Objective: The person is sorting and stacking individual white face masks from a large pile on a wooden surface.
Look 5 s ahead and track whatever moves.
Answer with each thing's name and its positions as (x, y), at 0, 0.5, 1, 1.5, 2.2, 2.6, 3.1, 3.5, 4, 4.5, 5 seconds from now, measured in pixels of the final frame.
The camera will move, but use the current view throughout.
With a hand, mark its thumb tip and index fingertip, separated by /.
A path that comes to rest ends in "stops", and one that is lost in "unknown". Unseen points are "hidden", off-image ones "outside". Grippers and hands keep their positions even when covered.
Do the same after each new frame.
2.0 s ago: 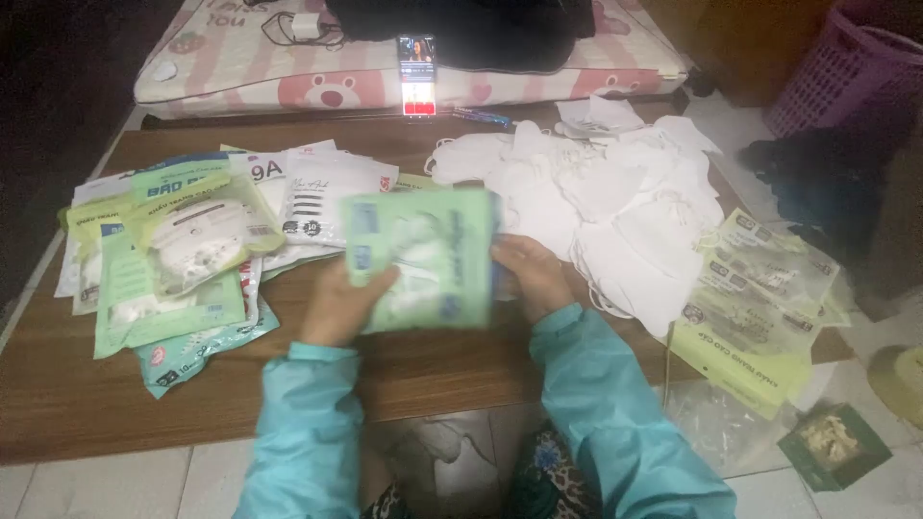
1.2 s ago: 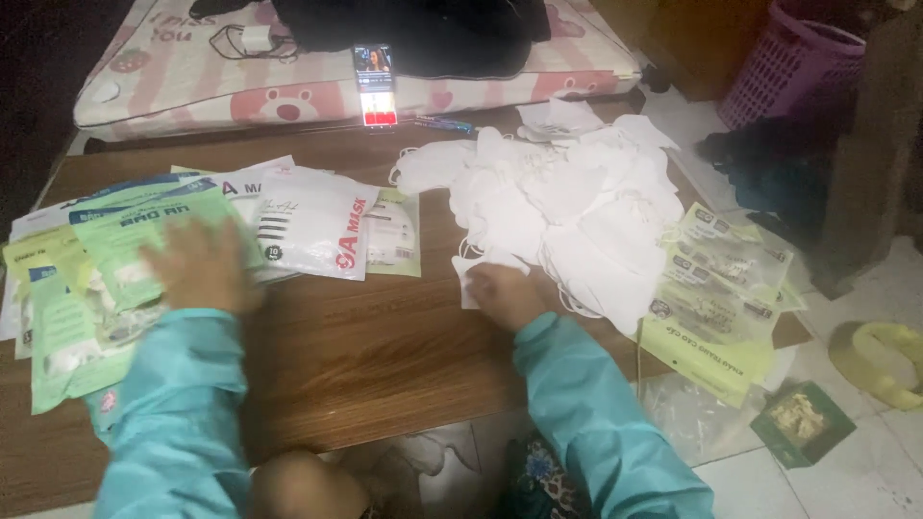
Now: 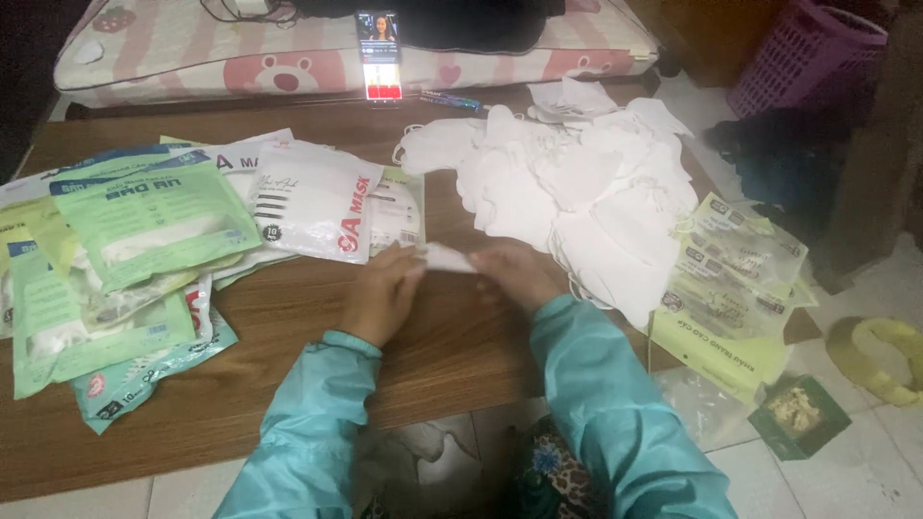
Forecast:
stack of white face masks: (448, 259) (410, 267) (406, 267) (405, 268) (410, 269) (415, 268) (428, 289) (432, 291) (433, 286) (416, 270) (412, 264)
white face mask: hidden (509, 225) (501, 256) (502, 241) (487, 248) (438, 277) (437, 294) (437, 294) (436, 287) hidden hidden
white face mask: hidden hidden hidden (486, 315) (486, 315) (486, 315) (486, 315) (486, 315) (486, 315) (491, 288) (478, 285)
white face mask: hidden hidden (450, 239) (464, 253) stops
left hand: (420, 273)/(427, 265) (380, 252)/(378, 240) (375, 245)/(381, 238) (383, 252)/(388, 247) (380, 249)/(386, 243) (402, 252)/(406, 243) (407, 263)/(415, 254) (416, 265)/(422, 260) (414, 265)/(416, 264) (388, 254)/(394, 250) (391, 249)/(394, 243)
right hand: (455, 268)/(466, 270) (485, 262)/(507, 252) (501, 269)/(530, 231) (523, 227)/(521, 220) (511, 232)/(508, 204) (465, 271)/(444, 253) (456, 273)/(458, 272) (454, 267)/(456, 271) (463, 264)/(463, 258) (511, 286)/(529, 253) (508, 274)/(499, 253)

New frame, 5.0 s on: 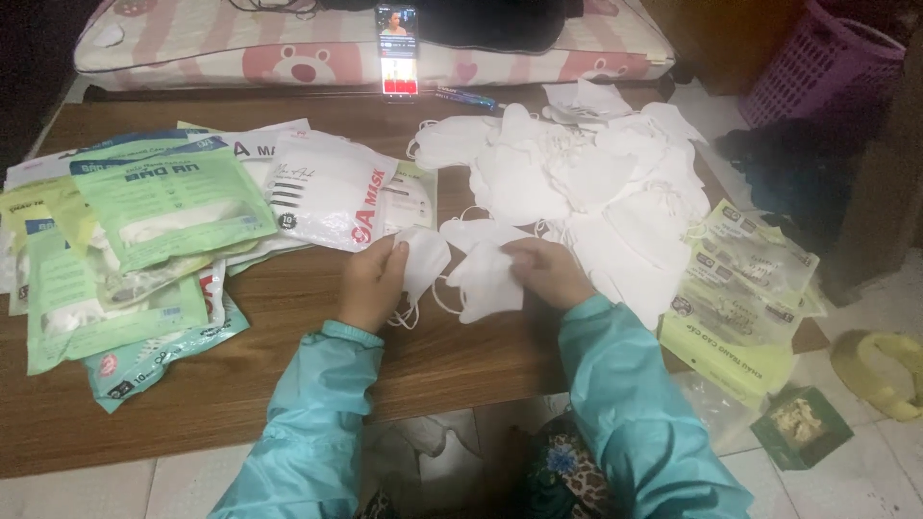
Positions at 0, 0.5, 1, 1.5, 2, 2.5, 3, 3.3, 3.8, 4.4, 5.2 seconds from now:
stack of white face masks: (423, 259) (424, 263) (412, 256) (412, 257) (434, 292) (444, 293) (433, 278) (433, 275) (431, 271) (419, 265) (415, 265)
white face mask: (486, 283) (450, 295) (458, 337) (445, 371) (451, 308) (449, 298) hidden hidden hidden hidden hidden
small bunch of white face masks: hidden hidden hidden hidden hidden hidden hidden (645, 222) (648, 195) (499, 268) (496, 265)
left hand: (402, 243)/(405, 238) (411, 250)/(410, 247) (389, 242)/(396, 237) (393, 246)/(396, 235) (411, 265)/(425, 263) (411, 258)/(429, 258) (408, 250)/(404, 245) (404, 249)/(401, 247) (397, 245)/(400, 242) (387, 235)/(390, 230) (388, 238)/(391, 233)
right hand: (516, 273)/(507, 252) (482, 291)/(461, 281) (476, 377)/(478, 343) (465, 399)/(462, 397) (470, 285)/(466, 280) (472, 270)/(469, 270) (582, 231)/(589, 221) (623, 245)/(652, 222) (663, 215)/(673, 188) (524, 268)/(527, 241) (516, 283)/(530, 249)

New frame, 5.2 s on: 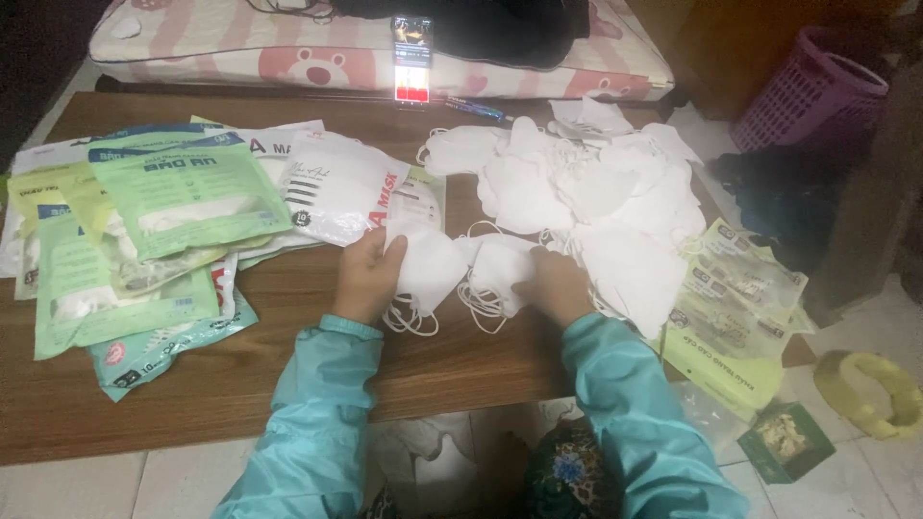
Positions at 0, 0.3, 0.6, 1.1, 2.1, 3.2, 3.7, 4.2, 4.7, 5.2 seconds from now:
stack of white face masks: (427, 264) (426, 262) (425, 262) (438, 285) (429, 274) (425, 270) (424, 269) (423, 269) (424, 270) (448, 296)
left hand: (402, 236)/(404, 232) (402, 237)/(404, 231) (404, 239)/(406, 232) (431, 263)/(436, 254) (416, 247)/(409, 247) (404, 241)/(403, 235) (403, 241)/(403, 235) (401, 241)/(404, 234) (403, 241)/(403, 234) (428, 256)/(427, 248)
right hand: (520, 287)/(534, 255) (520, 276)/(518, 245) (514, 292)/(493, 279) (480, 287)/(470, 277) (508, 261)/(511, 251) (520, 290)/(537, 262) (521, 288)/(538, 262) (520, 288)/(527, 251) (508, 282)/(489, 267) (481, 284)/(472, 276)

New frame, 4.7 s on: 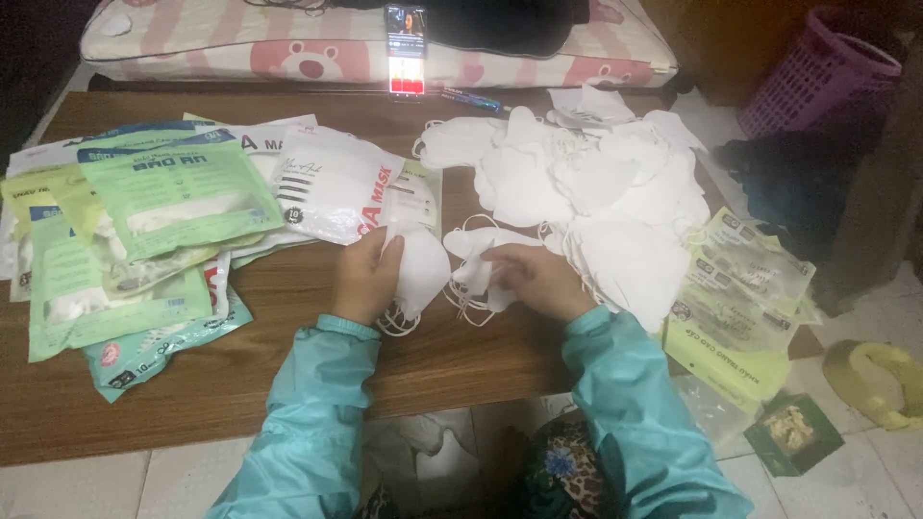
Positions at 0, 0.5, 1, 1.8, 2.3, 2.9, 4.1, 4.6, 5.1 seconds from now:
stack of white face masks: (420, 267) (444, 292) (453, 299) (419, 266) (419, 266) (418, 266) (447, 286) (451, 307) (452, 312)
left hand: (397, 237)/(398, 230) (422, 252)/(422, 244) (429, 256)/(436, 254) (399, 237)/(396, 233) (399, 241)/(398, 234) (399, 241)/(397, 234) (434, 260)/(436, 251) (435, 271)/(443, 264) (436, 266)/(450, 271)
right hand: (505, 278)/(485, 262) (477, 279)/(468, 272) (472, 270)/(467, 265) (511, 285)/(525, 254) (510, 285)/(531, 253) (516, 274)/(529, 259) (471, 267)/(471, 259) (461, 279)/(458, 271) (464, 284)/(465, 272)

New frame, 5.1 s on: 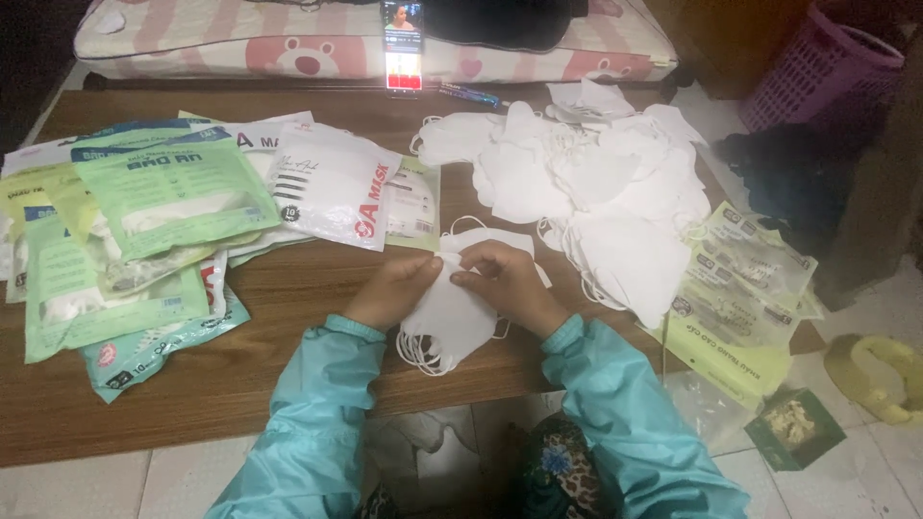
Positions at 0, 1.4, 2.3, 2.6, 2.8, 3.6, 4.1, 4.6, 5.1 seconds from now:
stack of white face masks: (448, 308) (411, 256) (442, 272) (448, 280) (452, 280) (436, 278) (428, 274) stops
small bunch of white face masks: hidden (497, 255) (481, 257) (486, 260) (488, 261) (498, 265) (497, 262) (500, 263) (478, 267)
left hand: (432, 262)/(446, 267) (391, 241)/(403, 225) (452, 259)/(448, 249) (447, 256)/(448, 256) (442, 250)/(439, 244) (417, 250)/(418, 249) (405, 241)/(405, 242) (407, 241)/(407, 242) (417, 241)/(410, 242)
right hand: (461, 280)/(461, 268) (515, 246)/(517, 212) (503, 218)/(483, 216) (478, 241)/(485, 230) (482, 254)/(483, 243) (512, 264)/(513, 245) (517, 280)/(529, 254) (515, 281)/(528, 263) (481, 263)/(490, 228)

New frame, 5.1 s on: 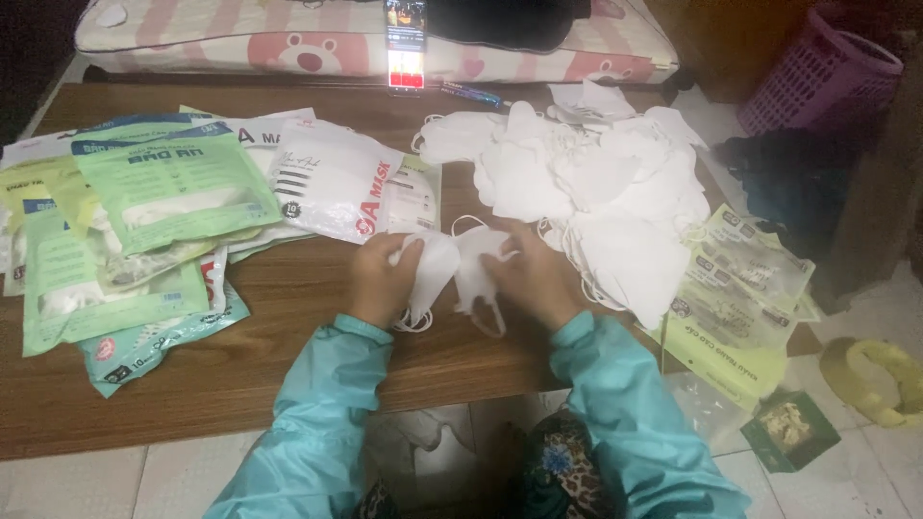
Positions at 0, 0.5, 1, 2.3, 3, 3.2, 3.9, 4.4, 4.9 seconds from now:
stack of white face masks: (428, 270) (450, 295) (454, 292) (425, 283) (441, 279) (435, 272) (407, 251) stops
white face mask: hidden (509, 237) (509, 237) (469, 235) (495, 233) (495, 233) hidden hidden hidden
small bunch of white face masks: (480, 265) (457, 297) hidden hidden hidden hidden hidden hidden hidden
small bunch of white face masks: hidden hidden hidden hidden (593, 174) (586, 191) (491, 225) (484, 238) (489, 244)
left hand: (420, 239)/(413, 240) (437, 257)/(438, 259) (432, 250)/(439, 263) (402, 244)/(391, 248) (415, 249)/(419, 250) (409, 244)/(413, 241) (373, 219)/(376, 230) stops
right hand: (484, 262)/(493, 226) (461, 274)/(463, 241) (470, 267)/(482, 251) (479, 239)/(481, 232) (584, 198)/(590, 176) (586, 182)/(602, 167) (485, 262)/(481, 253) (496, 235)/(511, 201) (520, 251)/(526, 236)

